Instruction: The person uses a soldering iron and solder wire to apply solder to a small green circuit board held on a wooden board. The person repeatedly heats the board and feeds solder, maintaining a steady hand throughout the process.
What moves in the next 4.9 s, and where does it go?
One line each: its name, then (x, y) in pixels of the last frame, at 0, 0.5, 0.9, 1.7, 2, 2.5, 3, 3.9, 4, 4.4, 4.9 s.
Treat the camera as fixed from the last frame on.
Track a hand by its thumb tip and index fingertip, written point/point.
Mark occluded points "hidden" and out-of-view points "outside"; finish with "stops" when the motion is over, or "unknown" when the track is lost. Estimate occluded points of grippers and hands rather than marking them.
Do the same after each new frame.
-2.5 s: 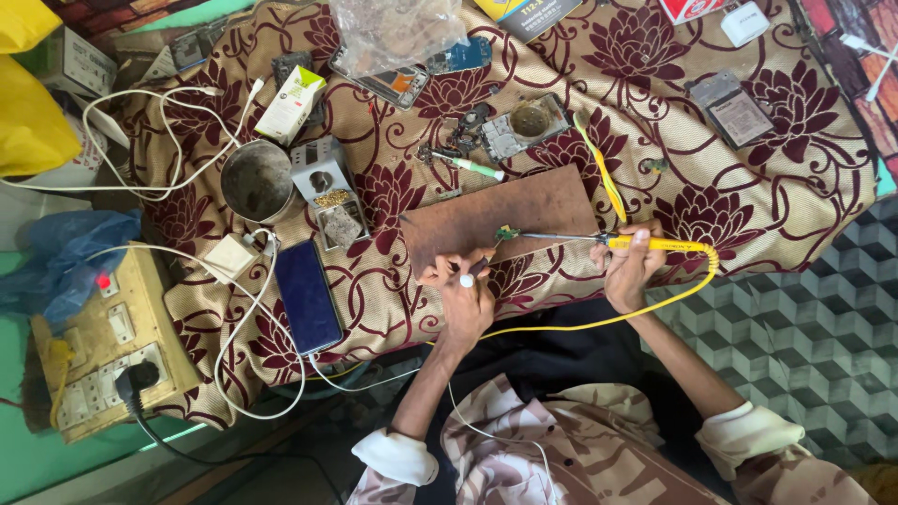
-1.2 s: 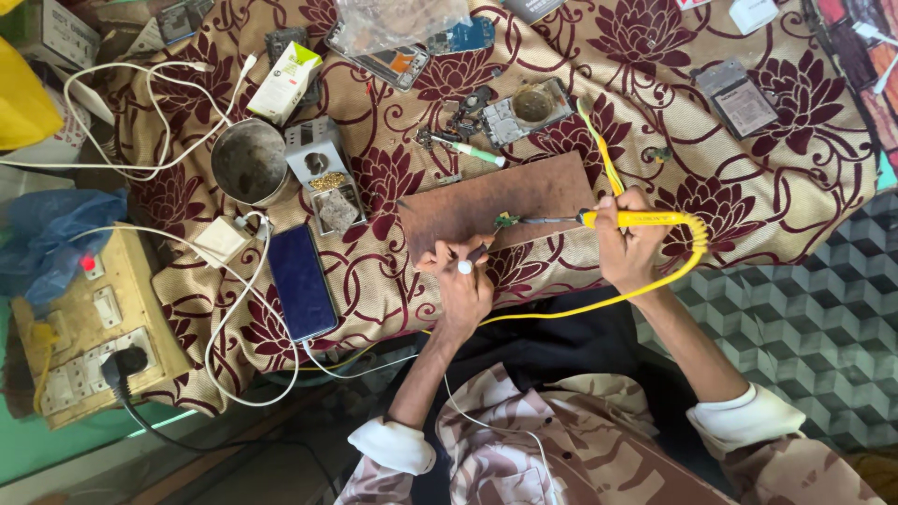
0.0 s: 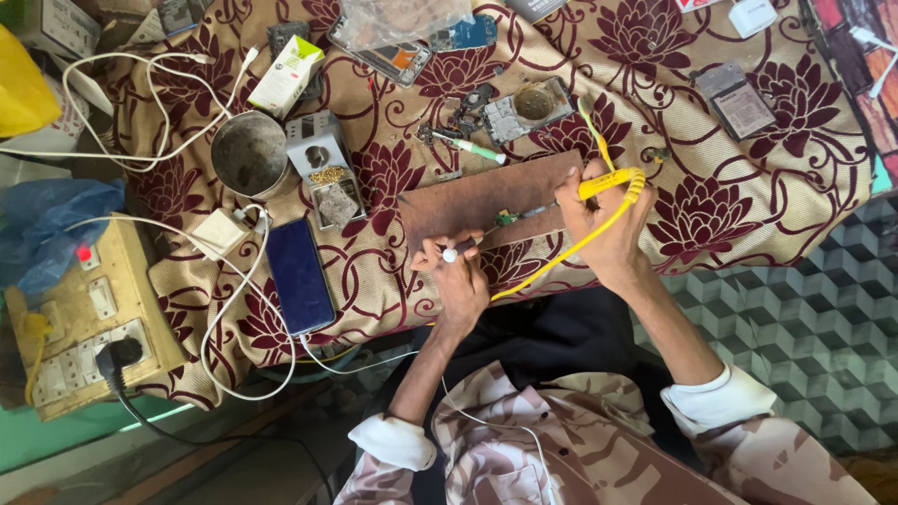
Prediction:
yellow soldering iron: (589, 189) (598, 199) (594, 205) (635, 215) (624, 216) (618, 215) (609, 222) (617, 227) stops
right hand: (569, 173)/(591, 204) (579, 182)/(600, 211) (575, 186)/(588, 214) (677, 197)/(647, 201) (659, 194)/(635, 195) (640, 193)/(631, 205) (633, 198)/(622, 207) (648, 210)/(629, 210) (650, 210)/(630, 211) (641, 210)/(626, 215) (637, 206)/(630, 214)

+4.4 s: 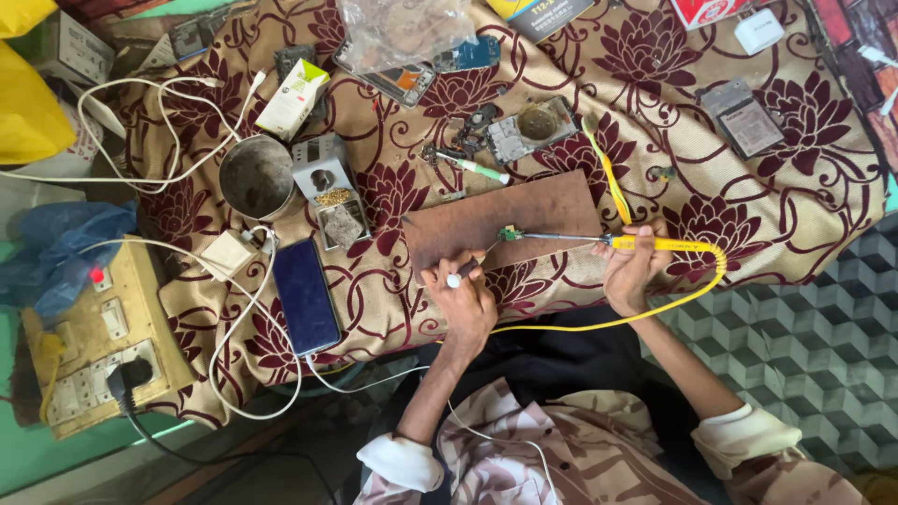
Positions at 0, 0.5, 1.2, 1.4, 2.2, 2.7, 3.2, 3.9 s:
yellow soldering iron: (623, 243) (621, 241) (624, 238) (635, 222) (603, 117) (597, 127) (601, 114) (651, 153)
small dark screwdriver with white cap: (464, 271) (467, 267) (471, 266) (469, 266) (483, 260) stops
left hand: (474, 279)/(475, 274) (475, 275)/(477, 268) (478, 273)/(480, 267) (475, 274)/(479, 263) (485, 274)/(490, 258) stops
right hand: (648, 224)/(633, 229) (644, 220)/(637, 228) (647, 217)/(640, 225) (665, 204)/(649, 211) (614, 100)/(617, 121) (609, 106)/(611, 129) (608, 96)/(613, 116) (660, 157)/(659, 140)

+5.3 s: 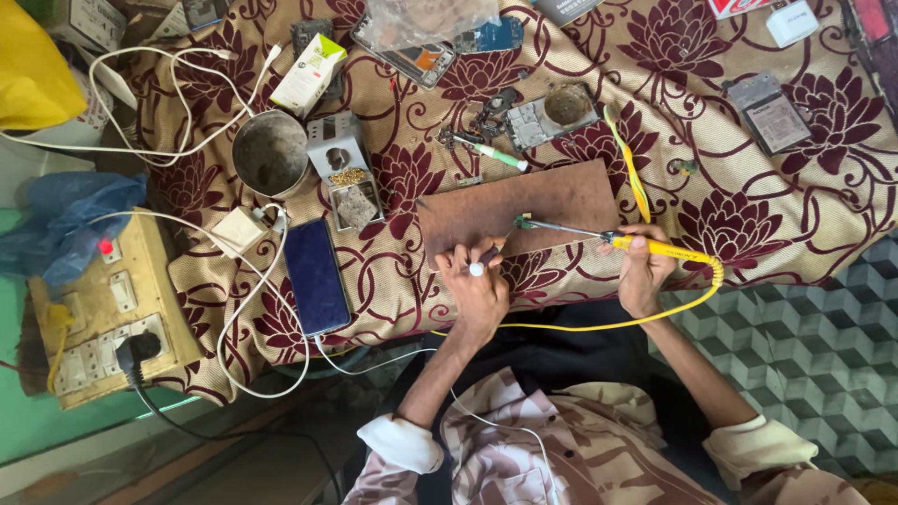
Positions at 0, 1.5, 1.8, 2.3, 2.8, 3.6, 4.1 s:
left hand: (487, 267)/(494, 254) (494, 261)/(512, 230) (494, 263)/(510, 236) (488, 249)/(494, 239) stops
right hand: (637, 236)/(625, 227) (643, 229)/(625, 227) (657, 229)/(635, 225) (658, 227)/(637, 231) (665, 226)/(645, 228) (658, 225)/(638, 228) (656, 226)/(635, 231)

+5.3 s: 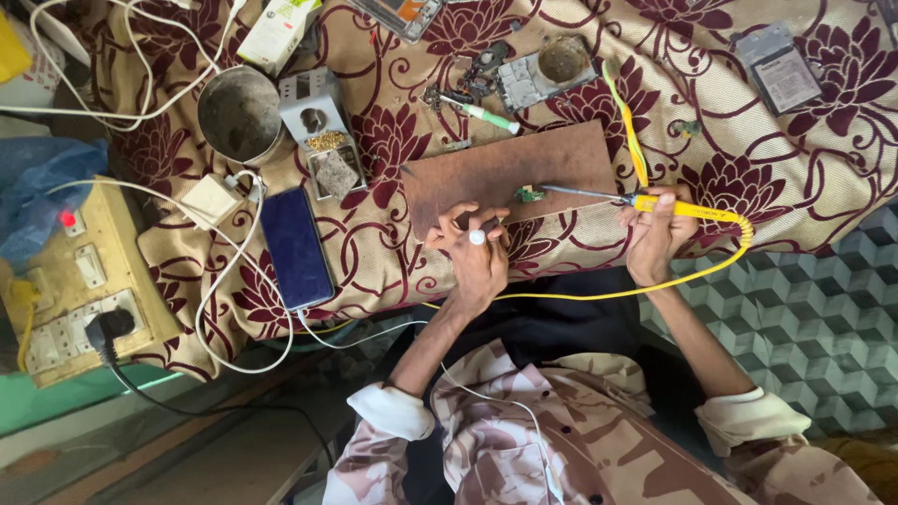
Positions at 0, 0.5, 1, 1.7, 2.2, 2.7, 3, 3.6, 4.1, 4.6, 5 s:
yellow soldering iron: (644, 203) (646, 212) (643, 211) (641, 216) (633, 202) (612, 200) (647, 196) (646, 202) (650, 210) (641, 209) (640, 213)
right hand: (669, 196)/(649, 197) (676, 194)/(657, 203) (670, 197)/(650, 205) (659, 199)/(649, 211) (648, 187)/(651, 201) (618, 187)/(628, 201) (669, 187)/(656, 182) (673, 190)/(656, 185) (676, 198)/(661, 194) (667, 201)/(651, 201) (665, 204)/(650, 202)

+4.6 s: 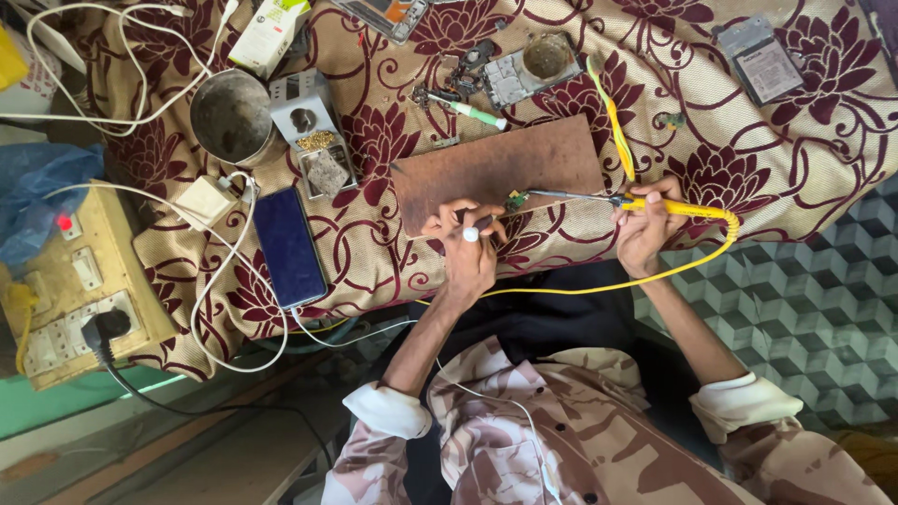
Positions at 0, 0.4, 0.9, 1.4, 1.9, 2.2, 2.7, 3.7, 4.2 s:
left hand: (486, 235)/(497, 210) (484, 226)/(503, 222) (478, 223)/(492, 211) (473, 226)/(483, 204) (480, 212)/(490, 197) (477, 215)/(487, 203) (480, 223)/(487, 220) stops

